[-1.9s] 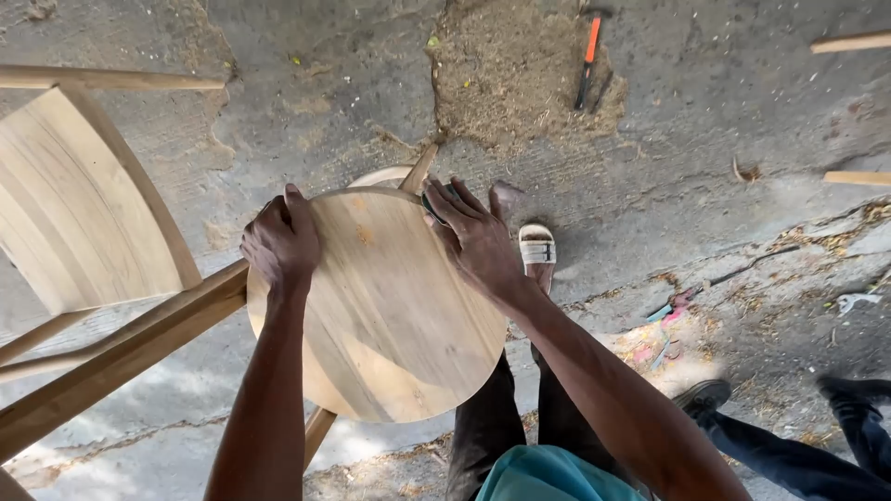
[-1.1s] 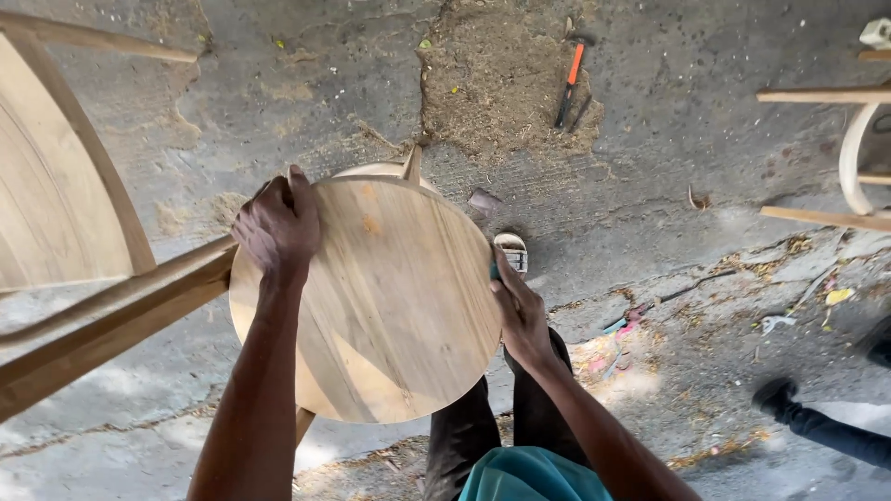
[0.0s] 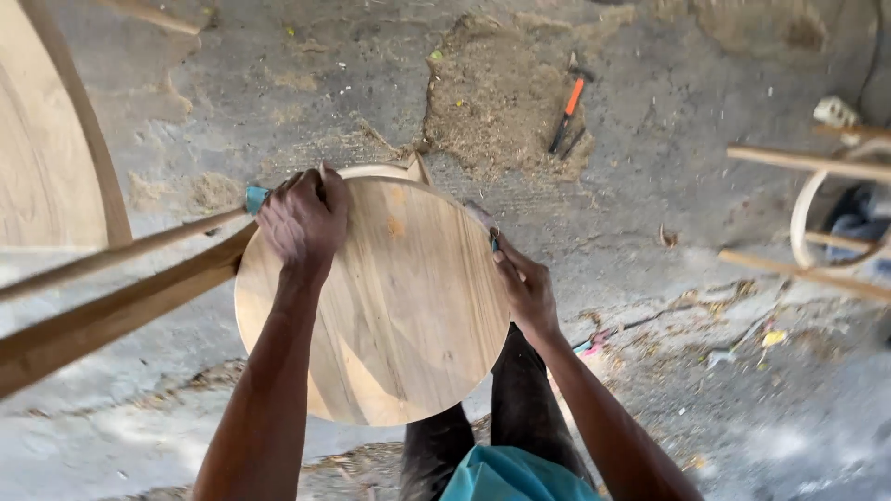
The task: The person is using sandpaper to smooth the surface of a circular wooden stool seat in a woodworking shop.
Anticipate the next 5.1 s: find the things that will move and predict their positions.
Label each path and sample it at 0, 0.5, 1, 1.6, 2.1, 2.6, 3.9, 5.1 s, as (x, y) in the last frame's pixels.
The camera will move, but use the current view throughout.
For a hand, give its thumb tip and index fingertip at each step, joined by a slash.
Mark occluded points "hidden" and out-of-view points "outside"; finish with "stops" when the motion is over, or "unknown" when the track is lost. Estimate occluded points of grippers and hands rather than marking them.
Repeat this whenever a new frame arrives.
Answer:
teal and maroon sandpaper pad: (494, 244) (442, 188) (454, 194) (441, 188) (370, 175) (373, 169) (446, 195) (604, 280)
left hand: (324, 168)/(322, 208) (327, 167)/(322, 202) (318, 169)/(318, 203) (313, 168)/(316, 198) (304, 173)/(313, 199) (311, 171)/(312, 190) (307, 167)/(313, 198) (433, 320)/(430, 317)
right hand: (500, 260)/(497, 238) (450, 200)/(445, 184) (433, 189)/(429, 171) (449, 197)/(447, 179) (374, 180)/(375, 171) (374, 177)/(379, 169) (458, 218)/(443, 190) (619, 259)/(610, 251)

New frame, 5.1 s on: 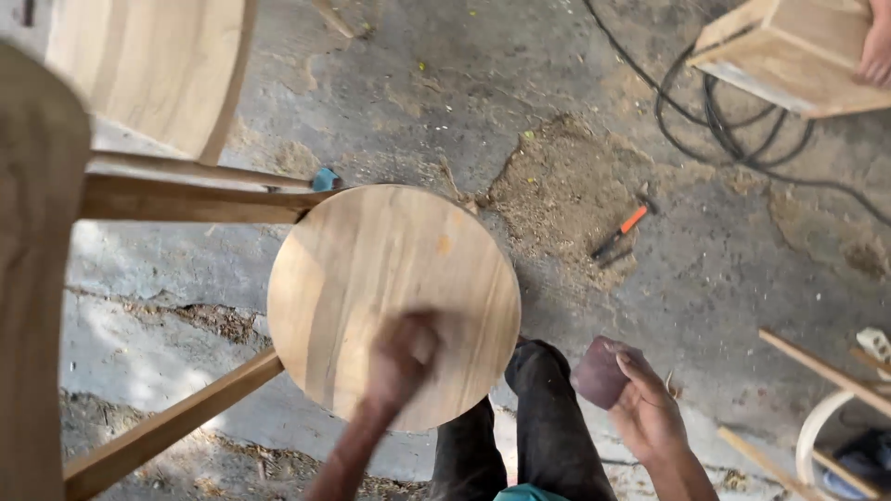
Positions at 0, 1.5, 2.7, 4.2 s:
teal and maroon sandpaper pad: (600, 373) (440, 180) (401, 171) (385, 173)
left hand: (434, 337)/(432, 332) (298, 201)/(291, 225) (294, 194)/(286, 217) (293, 200)/(282, 218)
right hand: (621, 359)/(615, 349) (418, 180)/(428, 170) (379, 179)/(389, 164) (362, 183)/(374, 178)

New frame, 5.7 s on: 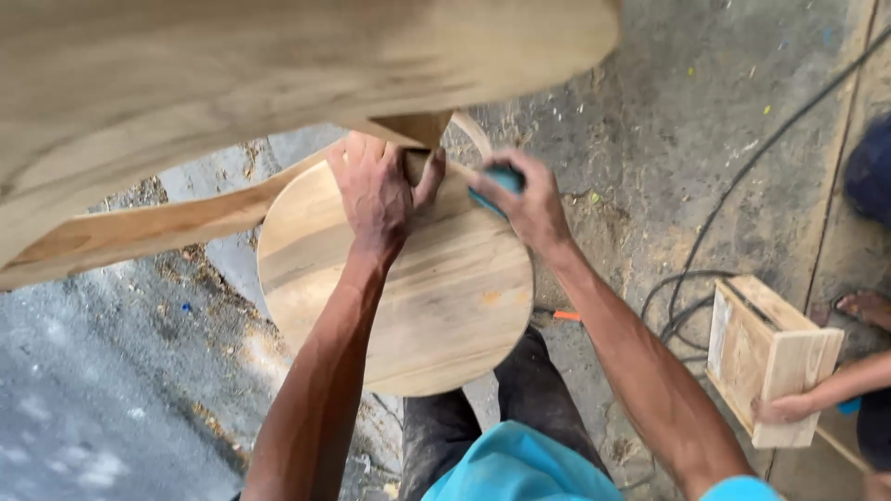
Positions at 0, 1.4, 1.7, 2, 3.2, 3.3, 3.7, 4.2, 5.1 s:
teal and maroon sandpaper pad: (496, 185) (519, 207) (531, 222) (535, 240) (540, 260) (544, 265) (547, 333) (536, 445) (551, 288)
left hand: (435, 151)/(407, 148) (415, 153)/(412, 158) (417, 156)/(413, 158) (414, 151)/(413, 155) (423, 151)/(418, 156) (422, 154)/(417, 158) (418, 152)/(421, 155) (543, 381)/(559, 376) (400, 137)/(396, 148)
right hand: (466, 184)/(478, 172) (493, 204)/(496, 194) (500, 212)/(504, 201) (515, 237)/(518, 228) (528, 254)/(533, 247) (528, 253)/(534, 246) (533, 323)/(540, 309) (564, 422)/(529, 413) (540, 269)/(553, 271)

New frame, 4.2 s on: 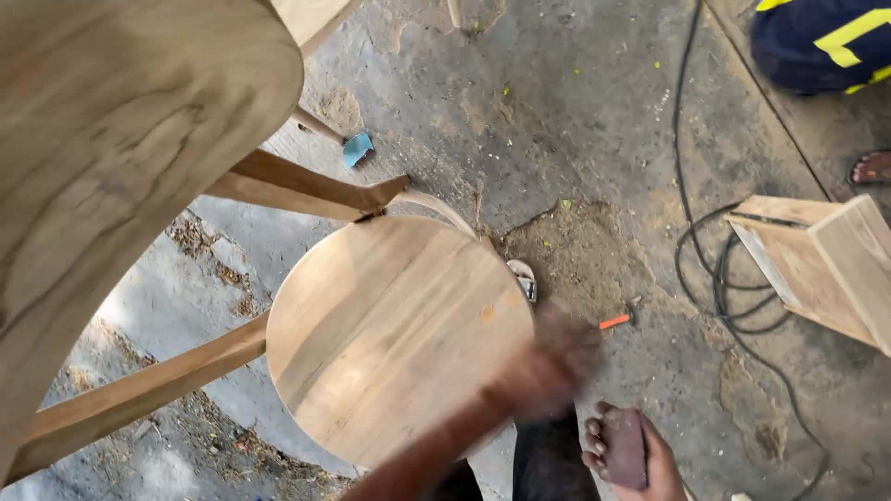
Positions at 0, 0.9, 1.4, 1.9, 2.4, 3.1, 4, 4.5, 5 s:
teal and maroon sandpaper pad: (625, 447) (528, 276) (507, 251) (502, 242) (483, 229) (489, 237) (506, 268) (501, 241) (533, 314)
left hand: (578, 367)/(589, 354) (334, 221)/(340, 232) (331, 217)/(335, 234) (327, 218)/(334, 235) (321, 220)/(334, 239) (324, 216)/(336, 237) (324, 216)/(333, 231) (324, 219)/(334, 232) (327, 217)/(336, 224)
right hand: (638, 407)/(600, 417) (505, 263)/(525, 262) (478, 238)/(501, 235) (473, 233)/(497, 226) (462, 230)/(481, 224) (462, 234)/(481, 222) (490, 255)/(498, 254) (494, 244)/(497, 245) (522, 295)/(527, 299)

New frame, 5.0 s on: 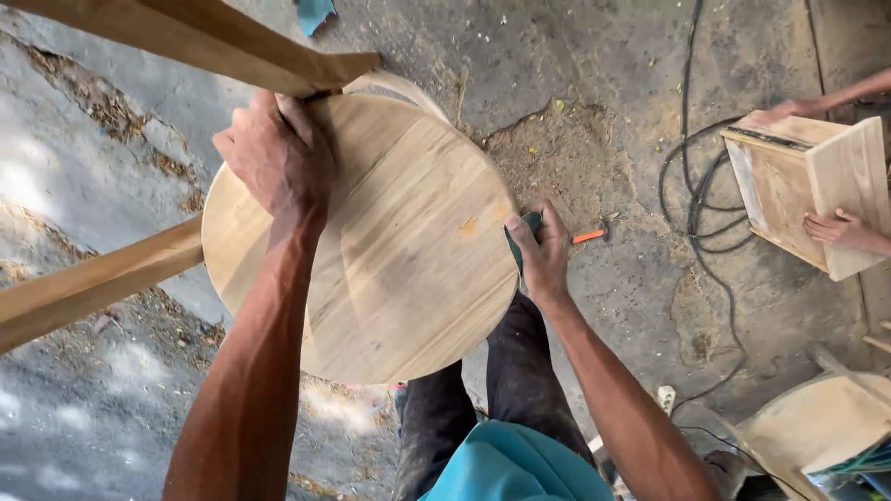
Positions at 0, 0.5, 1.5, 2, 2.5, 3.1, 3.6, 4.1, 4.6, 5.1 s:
teal and maroon sandpaper pad: (522, 237) (536, 221) (535, 241) (486, 327) (513, 319) (520, 303) (471, 350) (506, 314) (492, 335) (476, 343)
left hand: (274, 95)/(289, 107) (284, 97)/(298, 107) (285, 101)/(300, 104) (292, 104)/(293, 99) (319, 106)/(308, 99) (335, 118)/(318, 102) (329, 118)/(305, 102) (329, 120)/(306, 106) (333, 126)/(312, 111) (331, 119)/(306, 106)
right hand: (514, 215)/(517, 219) (528, 217)/(532, 225) (529, 230)/(524, 246) (496, 300)/(500, 307) (514, 307)/(500, 321) (525, 297)/(510, 303) (489, 326)/(489, 322) (512, 304)/(506, 306) (506, 311)/(500, 312) (493, 322)/(490, 316)

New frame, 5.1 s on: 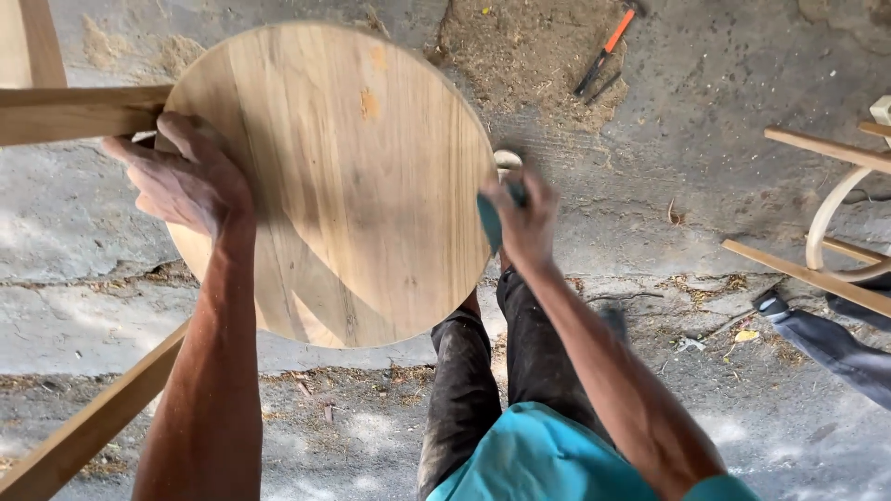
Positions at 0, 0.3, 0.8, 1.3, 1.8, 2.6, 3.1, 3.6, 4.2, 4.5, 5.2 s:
teal and maroon sandpaper pad: (497, 210) (498, 232) (500, 231) (485, 269) (577, 305) (574, 449) (533, 325) (468, 303) (478, 314) (473, 302) (482, 266)
left hand: (161, 125)/(147, 136) (160, 124)/(142, 125) (155, 123)/(121, 123) (158, 125)/(140, 131) (215, 147)/(143, 143) (411, 119)/(376, 36) (399, 161)/(371, 89) (396, 164)/(374, 97) stops
right hand: (490, 175)/(493, 175) (494, 203)/(498, 211) (497, 212)/(501, 218) (492, 236)/(487, 237) (579, 279)/(576, 270) outside/(545, 381) (527, 334)/(515, 296) (449, 317)/(468, 281) (469, 316)/(492, 281) (460, 307)/(483, 280) (454, 296)/(479, 264)

